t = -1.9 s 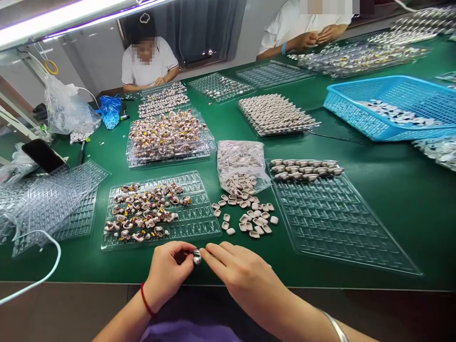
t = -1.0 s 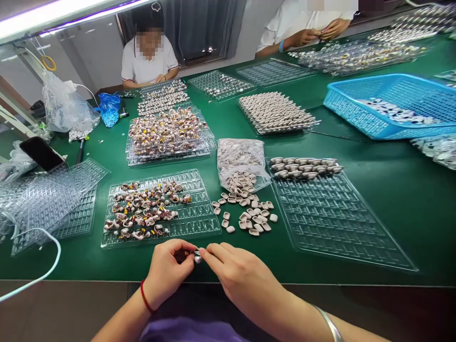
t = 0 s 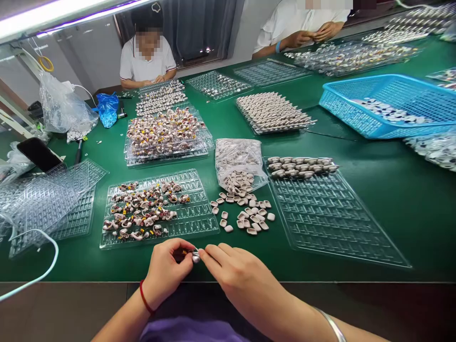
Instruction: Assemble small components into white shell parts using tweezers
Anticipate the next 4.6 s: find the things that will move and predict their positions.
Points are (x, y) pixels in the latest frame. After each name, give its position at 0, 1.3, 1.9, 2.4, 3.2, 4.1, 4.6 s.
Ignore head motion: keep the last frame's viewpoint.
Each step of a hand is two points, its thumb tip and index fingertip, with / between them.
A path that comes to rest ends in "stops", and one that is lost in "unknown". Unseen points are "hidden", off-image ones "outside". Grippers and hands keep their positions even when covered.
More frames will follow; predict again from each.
white-tipped tweezers: (200, 252) hidden hidden hidden hidden (237, 311) (252, 305)
white earbud shell with wired components: (195, 256) (195, 255) (195, 256) (195, 256) (194, 257) (207, 287) (218, 293)
left hand: (191, 256)/(198, 254) (191, 255)/(198, 254) (192, 255)/(198, 254) (191, 256)/(197, 254) (190, 256)/(196, 256) (210, 287)/(199, 265) (208, 275)/(203, 277)
right hand: (212, 257)/(205, 262) (212, 258)/(205, 264) (213, 259)/(204, 264) (210, 261)/(204, 265) (207, 262)/(202, 267) (219, 285)/(211, 297) (223, 284)/(220, 300)

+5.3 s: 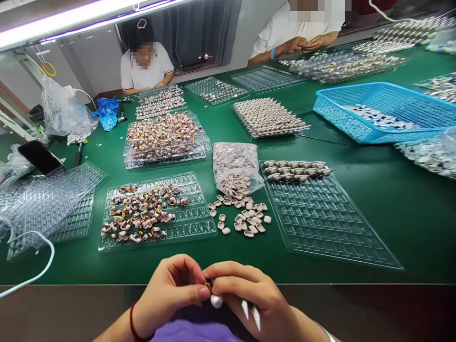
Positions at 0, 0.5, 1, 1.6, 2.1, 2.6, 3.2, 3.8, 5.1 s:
white-tipped tweezers: (250, 309) (252, 309) (222, 272) (212, 275) (211, 273) (205, 270) (232, 227) (237, 253) (232, 263)
white earbud shell with wired components: (214, 296) (214, 299) (195, 270) (195, 271) (193, 270) (192, 268) (190, 264) (192, 264) (198, 262)
small white shell cap: (220, 225) (220, 225) (220, 225) (220, 225) (220, 225) (220, 225) (222, 224) (215, 253) (203, 263)
left hand: (213, 294)/(202, 287) (213, 289)/(199, 275) (201, 276)/(195, 272) (196, 275)/(192, 273) (196, 274)/(191, 274) (197, 274)/(189, 270) (195, 269)/(185, 264) (198, 269)/(188, 262) (201, 272)/(193, 260)
right hand: (221, 285)/(214, 301) (217, 288)/(213, 304) (227, 277)/(206, 257) (222, 279)/(205, 269) (222, 278)/(205, 268) (221, 278)/(202, 266) (227, 226)/(218, 225) (216, 248)/(206, 249) (202, 262)/(200, 263)

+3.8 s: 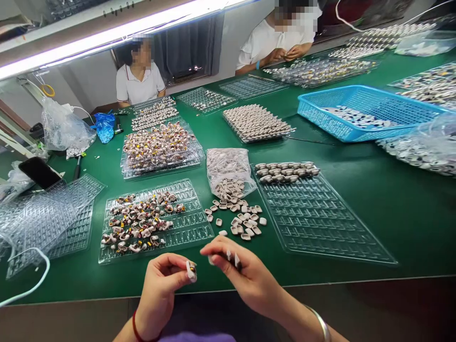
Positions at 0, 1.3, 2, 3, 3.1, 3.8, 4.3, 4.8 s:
white-tipped tweezers: (233, 258) (229, 269) (227, 267) (236, 279) (236, 279) (233, 293) (245, 323) (234, 308)
white earbud shell with wired components: (191, 272) (196, 270) (196, 266) (203, 285) (203, 284) (212, 291) (221, 303) (214, 287)
small white shell cap: (212, 259) (200, 270) (198, 262) (204, 279) (204, 277) hidden hidden hidden
left hand: (196, 277)/(187, 270) (199, 280)/(191, 267) (200, 277)/(196, 269) (204, 287)/(201, 288) (204, 286)/(202, 288) (199, 283)/(201, 275) (207, 297)/(208, 275) (199, 272)/(201, 289)
right hand: (213, 254)/(204, 256) (200, 269)/(198, 270) (200, 271)/(199, 274) (202, 290)/(210, 297) (201, 289)/(210, 297) (209, 284)/(195, 280) (216, 295)/(199, 292) (216, 285)/(201, 271)

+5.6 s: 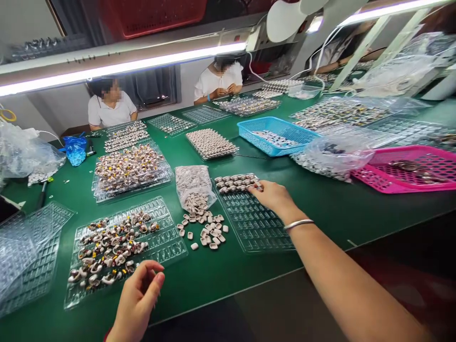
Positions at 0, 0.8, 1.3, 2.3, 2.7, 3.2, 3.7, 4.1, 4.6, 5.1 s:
white-tipped tweezers: (256, 185) (183, 255) (203, 271) (213, 296) (216, 309) (219, 303) (213, 286) (211, 292) (204, 292) (209, 292)
white earbud shell with wired components: (258, 188) (250, 193) stops
white earbud shell with wired components: hidden (162, 232) (173, 274) (177, 289) (178, 297) (181, 302) (180, 289) (178, 285) (181, 288) (186, 300)
left hand: (161, 271)/(163, 273) (161, 236)/(159, 240) (166, 274)/(170, 268) (178, 295)/(180, 287) (172, 301)/(181, 286) (176, 304)/(181, 287) (180, 290)/(180, 289) (175, 291)/(174, 290) (173, 296)/(177, 292) (176, 303)/(187, 299)
right hand: (252, 188)/(255, 183) (175, 249)/(162, 238) (182, 272)/(177, 273) (185, 290)/(180, 292) (189, 296)/(179, 302) (187, 298)/(185, 310) (188, 283)/(183, 285) (183, 292)/(183, 295) (188, 292)/(184, 299) (185, 303)/(190, 297)

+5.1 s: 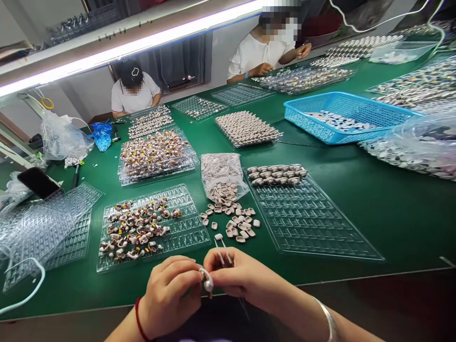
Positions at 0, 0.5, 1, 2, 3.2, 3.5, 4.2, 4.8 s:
white-tipped tweezers: (232, 278) (229, 276) (222, 273) (218, 271) (199, 258) (194, 263) (205, 278) (217, 294)
white earbud shell with wired components: (207, 281) (200, 278) (197, 278) (199, 278) (188, 267) (189, 268) (188, 269) (198, 286)
left hand: (196, 282)/(209, 280) (195, 281)/(202, 277) (195, 280)/(199, 281) (207, 304)/(200, 275) (184, 268)/(191, 264) (186, 269)/(192, 266) (184, 269)/(190, 268) (196, 279)/(190, 271)
right hand: (206, 284)/(212, 279) (194, 284)/(203, 283) (199, 277)/(202, 287) (206, 283)/(199, 281) (209, 265)/(189, 254) (204, 266)/(196, 270) (205, 274)/(196, 274) (209, 280)/(202, 295)

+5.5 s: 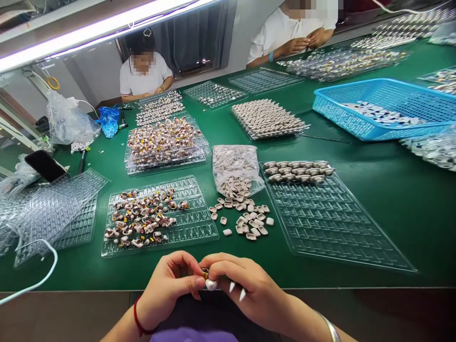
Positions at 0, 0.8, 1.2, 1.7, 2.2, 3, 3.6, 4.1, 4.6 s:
white-tipped tweezers: (237, 290) (231, 269) (217, 265) (207, 265) (205, 266) (229, 233) (234, 239) (237, 265) (245, 266)
white earbud shell with wired components: (209, 281) (201, 272) (191, 261) (193, 265) (190, 264) (190, 262) (192, 261) (195, 266) (198, 269)
small white shell cap: (227, 232) (227, 232) (227, 232) (227, 232) (227, 232) (226, 229) (221, 234) (218, 264) (212, 264)
left hand: (208, 282)/(199, 277) (202, 275)/(205, 266) (196, 268)/(188, 263) (196, 268)/(191, 265) (198, 269)/(190, 262) (195, 266)/(187, 260) (198, 266)/(190, 261) (202, 270)/(192, 264) (205, 274)/(195, 267)
right hand: (216, 276)/(211, 289) (215, 272)/(207, 263) (218, 268)/(208, 260) (218, 270)/(203, 264) (223, 274)/(204, 268) (234, 233)/(224, 234) (225, 238)/(218, 240) (209, 266)/(214, 266) (214, 265)/(208, 263)

